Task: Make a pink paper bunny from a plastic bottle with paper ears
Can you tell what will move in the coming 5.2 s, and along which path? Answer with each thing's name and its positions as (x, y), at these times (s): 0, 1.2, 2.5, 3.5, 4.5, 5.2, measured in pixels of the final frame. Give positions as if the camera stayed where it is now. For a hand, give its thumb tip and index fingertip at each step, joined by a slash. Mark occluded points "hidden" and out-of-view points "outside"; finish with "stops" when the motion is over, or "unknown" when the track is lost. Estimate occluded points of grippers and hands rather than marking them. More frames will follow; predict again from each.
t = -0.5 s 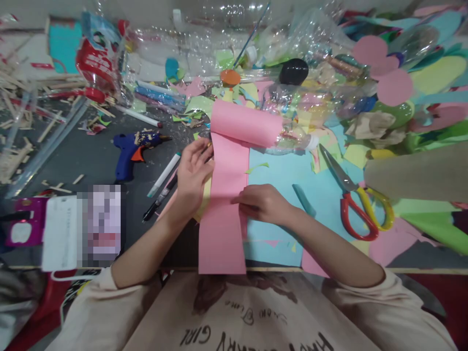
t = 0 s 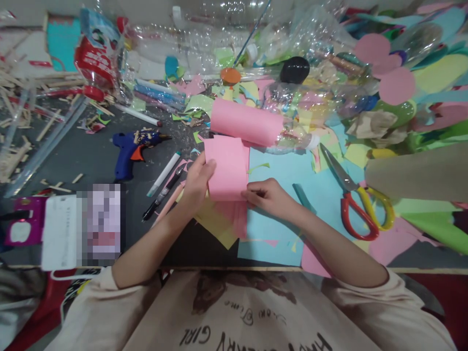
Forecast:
pink paper strip: (227, 170) (238, 199) (239, 200) (240, 199) (241, 199) (268, 164)
left hand: (215, 158)/(222, 154) (238, 179)/(234, 166) (238, 180)/(234, 164) (236, 179)/(235, 161) (237, 179)/(238, 169) (241, 187)/(239, 158)
right hand: (240, 193)/(260, 204) (249, 172)/(257, 186) (250, 170)/(261, 188) (251, 171)/(261, 188) (251, 170)/(261, 188) (300, 141)/(295, 155)

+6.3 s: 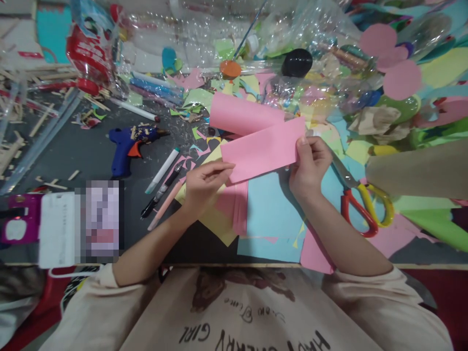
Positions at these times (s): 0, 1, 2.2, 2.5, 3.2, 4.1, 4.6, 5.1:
pink paper strip: (263, 150) (261, 148) (263, 150) (261, 149) (259, 146) (267, 152) (250, 183) (247, 187)
plastic bottle wrapped in pink paper: (258, 116) (259, 126) stops
left hand: (231, 170)/(235, 169) (225, 168)/(229, 157) (230, 169)/(234, 169) (227, 169)/(232, 167) (230, 172)/(231, 158) (255, 204)/(258, 209) (254, 215)/(265, 198) (261, 237)/(272, 213)
right hand: (302, 137)/(296, 152) (301, 138)/(295, 154) (302, 137)/(295, 152) (300, 137)/(294, 152) (299, 135)/(291, 149) (295, 135)/(290, 149) (246, 162)/(252, 170) (245, 162)/(250, 170)

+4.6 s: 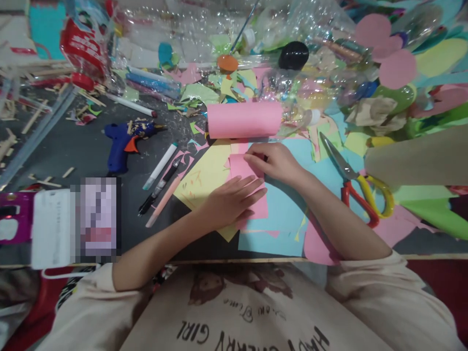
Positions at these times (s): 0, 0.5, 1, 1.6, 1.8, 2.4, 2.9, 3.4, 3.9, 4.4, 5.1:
pink paper strip: (249, 177) (247, 182) (246, 185) (247, 189) (245, 190) (247, 182) (252, 182) (250, 182) (251, 181) (250, 181) (252, 187)
black pen: (159, 187) (159, 187) (159, 187) (150, 186) (226, 155) (276, 178) (281, 173) (272, 174) (269, 174) (278, 180) (270, 184)
left hand: (254, 210)/(265, 193) (262, 233)/(273, 208) (263, 238)/(275, 214) (259, 237)/(271, 215) (261, 237)/(273, 213) (259, 237)/(273, 214) (261, 242)/(274, 217) (257, 226)/(270, 213) (250, 207)/(259, 192) (249, 205)/(257, 190) (254, 216)/(258, 190)
right hand: (246, 156)/(251, 165) (244, 157)/(249, 166) (237, 152)/(236, 158) (181, 164)/(175, 170) (217, 165)/(210, 164) (258, 159)/(249, 156) (261, 157)/(259, 150) (260, 163)/(251, 158) (258, 167)/(249, 157) (259, 163)/(248, 160) (251, 172)/(239, 167)

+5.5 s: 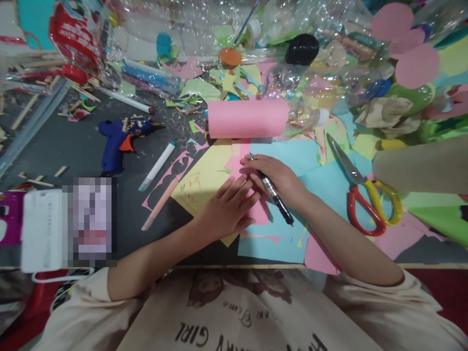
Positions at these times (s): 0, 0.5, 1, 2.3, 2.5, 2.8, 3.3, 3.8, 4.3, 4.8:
black pen: (271, 188) (269, 191) (334, 172) (289, 182) (288, 183) (319, 155) (315, 157) (279, 179) (277, 181) (276, 182)
left hand: (253, 217)/(258, 193) (252, 217)/(258, 193) (252, 217)/(261, 190) (251, 214)/(259, 204) stops
right hand: (250, 176)/(238, 171) (249, 176)/(237, 175) (290, 154)/(275, 149) (244, 180)/(241, 179) (248, 176)/(246, 177) (276, 150)/(274, 156) (268, 153)/(269, 155) (244, 181)/(241, 185) stops

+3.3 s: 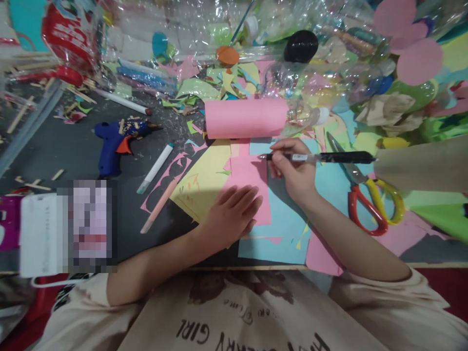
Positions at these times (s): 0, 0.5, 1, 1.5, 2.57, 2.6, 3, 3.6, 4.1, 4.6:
black pen: (316, 157) (280, 180) (277, 181) (277, 183) (287, 177) (287, 177) (290, 175) (276, 185) (289, 175) (289, 174)
right hand: (268, 153)/(269, 155) (243, 182)/(241, 186) (242, 183)/(241, 189) (242, 183)/(241, 190) (249, 173)/(249, 181) (249, 173)/(249, 181) (252, 170)/(251, 179) (243, 183)/(240, 190) (251, 172)/(249, 180) (252, 172)/(251, 179)

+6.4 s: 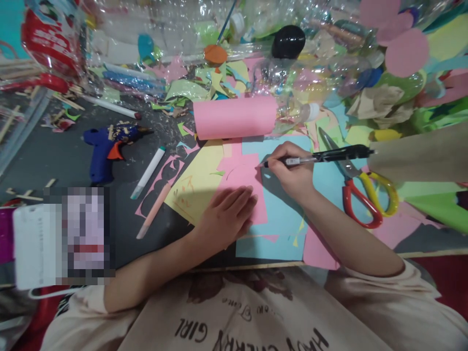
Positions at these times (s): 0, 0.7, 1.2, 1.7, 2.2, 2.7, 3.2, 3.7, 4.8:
pink paper strip: (244, 181) (244, 182) (243, 181) (243, 182) (243, 182) (243, 181) (243, 181) (243, 181) (240, 193)
black pen: (314, 158) (296, 157) (305, 150) (303, 146) (303, 147) (300, 145) (299, 145) (315, 152) (302, 173)
left hand: (250, 217)/(256, 198) (251, 216)/(255, 198) (249, 216)/(255, 198) (249, 216)/(254, 198) (249, 216)/(255, 198) (249, 216)/(255, 198) (249, 217)/(255, 198) (248, 217)/(254, 198) (238, 196)/(229, 164)
right hand: (266, 160)/(270, 168) (258, 163)/(262, 169) (265, 163)/(270, 167) (265, 163)/(269, 168) (265, 163)/(269, 167) (265, 166)/(270, 169) (265, 167)/(270, 170) (267, 153)/(261, 159) (268, 159)/(270, 139)

